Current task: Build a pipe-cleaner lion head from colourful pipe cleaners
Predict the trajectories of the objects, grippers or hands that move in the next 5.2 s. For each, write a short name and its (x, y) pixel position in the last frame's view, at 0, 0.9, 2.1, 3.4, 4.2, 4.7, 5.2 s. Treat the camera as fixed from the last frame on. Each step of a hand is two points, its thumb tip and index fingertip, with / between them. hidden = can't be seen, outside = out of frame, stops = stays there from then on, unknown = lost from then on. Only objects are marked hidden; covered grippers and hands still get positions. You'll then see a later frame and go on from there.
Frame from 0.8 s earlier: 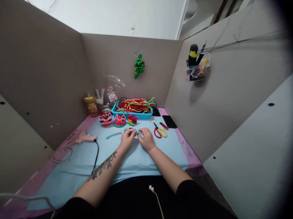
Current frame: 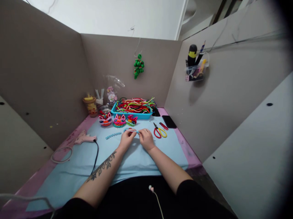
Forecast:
pink and teal pipe-cleaner lion head: (120, 121) (117, 123) (129, 124) (129, 130) (151, 48) (156, 32) hidden
right hand: (139, 133)/(138, 133) (120, 118)/(119, 118) (136, 125)/(136, 124) (135, 123)/(133, 121) (161, 46)/(160, 46) (165, 27)/(164, 26) (148, 66)/(146, 68)

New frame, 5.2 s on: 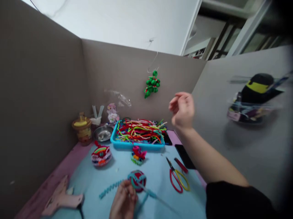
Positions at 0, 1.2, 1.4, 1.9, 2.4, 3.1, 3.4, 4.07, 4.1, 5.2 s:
thin translucent rod: (153, 196) (152, 203) (153, 204) (153, 204) (152, 203) (150, 200) (150, 201) hidden hidden hidden
left hand: (125, 192)/(126, 186) (151, 205)/(149, 196) (153, 201)/(150, 192) (150, 198)/(149, 195) (150, 197)/(147, 194) (147, 194)/(145, 190) (147, 194)/(145, 190) (147, 195)/(144, 187) (147, 195)/(144, 188) (148, 195)/(145, 191)
right hand: (182, 96)/(176, 97) (154, 197)/(148, 192) (154, 198)/(149, 195) (155, 196)/(151, 193) (152, 198)/(151, 190) (153, 197)/(149, 196) (152, 197)/(149, 195) (151, 197)/(148, 195) (151, 197)/(148, 195) (153, 199)/(150, 197)

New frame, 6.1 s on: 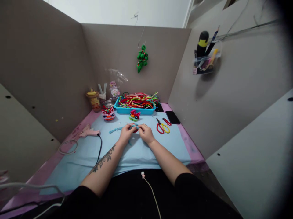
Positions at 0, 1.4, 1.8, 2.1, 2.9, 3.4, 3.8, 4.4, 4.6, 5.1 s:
left hand: (136, 127)/(136, 127) (135, 126)/(130, 123) (134, 126)/(134, 126) (134, 126)/(134, 127) (136, 127)/(136, 127) (135, 126)/(133, 125) stops

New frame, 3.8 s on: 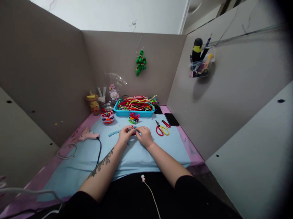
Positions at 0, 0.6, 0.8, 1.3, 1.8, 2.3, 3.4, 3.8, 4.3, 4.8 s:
red and yellow scissors: (161, 129) (161, 129) (161, 129) (161, 129) (161, 129) (161, 129) (158, 124) (145, 132) (148, 130) (148, 132)
light blue pipe cleaner: (136, 129) (136, 128) (136, 130) (136, 129) (136, 129) (138, 129) (131, 120) (136, 116) (142, 119) (142, 120)
thin translucent rod: hidden hidden hidden (133, 127) (134, 127) (138, 127) (131, 116) (137, 112) (145, 116) (145, 118)
left hand: (135, 130)/(133, 129) (135, 130)/(133, 129) (134, 128)/(132, 127) (135, 130)/(134, 127) (135, 130)/(134, 129) (124, 127)/(124, 124) (132, 122)/(130, 118) (136, 119)/(135, 113) (142, 123)/(143, 118) (141, 125)/(144, 120)
right hand: (137, 132)/(135, 130) (136, 132)/(135, 132) (137, 132)/(135, 129) (138, 132)/(136, 129) (138, 131)/(135, 131) (144, 128)/(142, 127) (156, 124)/(157, 125) (148, 130)/(141, 135) (153, 124)/(140, 134) (152, 123)/(144, 135)

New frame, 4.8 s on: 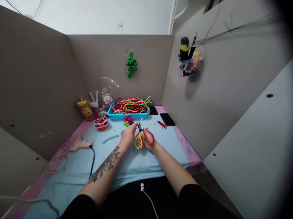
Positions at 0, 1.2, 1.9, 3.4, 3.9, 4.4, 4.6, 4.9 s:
red and yellow scissors: (143, 136) (152, 126) (151, 129) stops
light blue pipe cleaner: (137, 124) (115, 121) (111, 126) (105, 127) (122, 127) (127, 130) (135, 127) (134, 127)
coiled light blue pipe cleaner: (110, 139) (110, 139) (110, 139) (110, 139) (110, 139) (110, 139) (113, 138) (118, 135)
thin translucent rod: (140, 121) (116, 126) (114, 133) (107, 128) (123, 127) (124, 128) (112, 129) hidden
left hand: (135, 129)/(138, 124) (117, 120)/(115, 118) (112, 124)/(110, 124) (107, 125)/(105, 124) (123, 129)/(122, 126) (124, 131)/(121, 124) (115, 129)/(112, 126) (119, 136)/(117, 136)
right hand: (147, 126)/(139, 139) (150, 129)/(154, 127) (139, 136)/(139, 137) (141, 130)/(139, 130) (146, 132)/(145, 129) (129, 131)/(130, 128) (135, 128)/(134, 127) (135, 129)/(134, 127)

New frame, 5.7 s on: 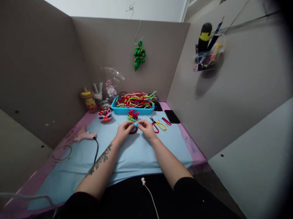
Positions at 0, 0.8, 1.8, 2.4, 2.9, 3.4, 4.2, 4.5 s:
right hand: (137, 125)/(138, 123) (137, 126)/(136, 126) (136, 128)/(135, 127) (137, 126)/(137, 130) (135, 128)/(135, 126) stops

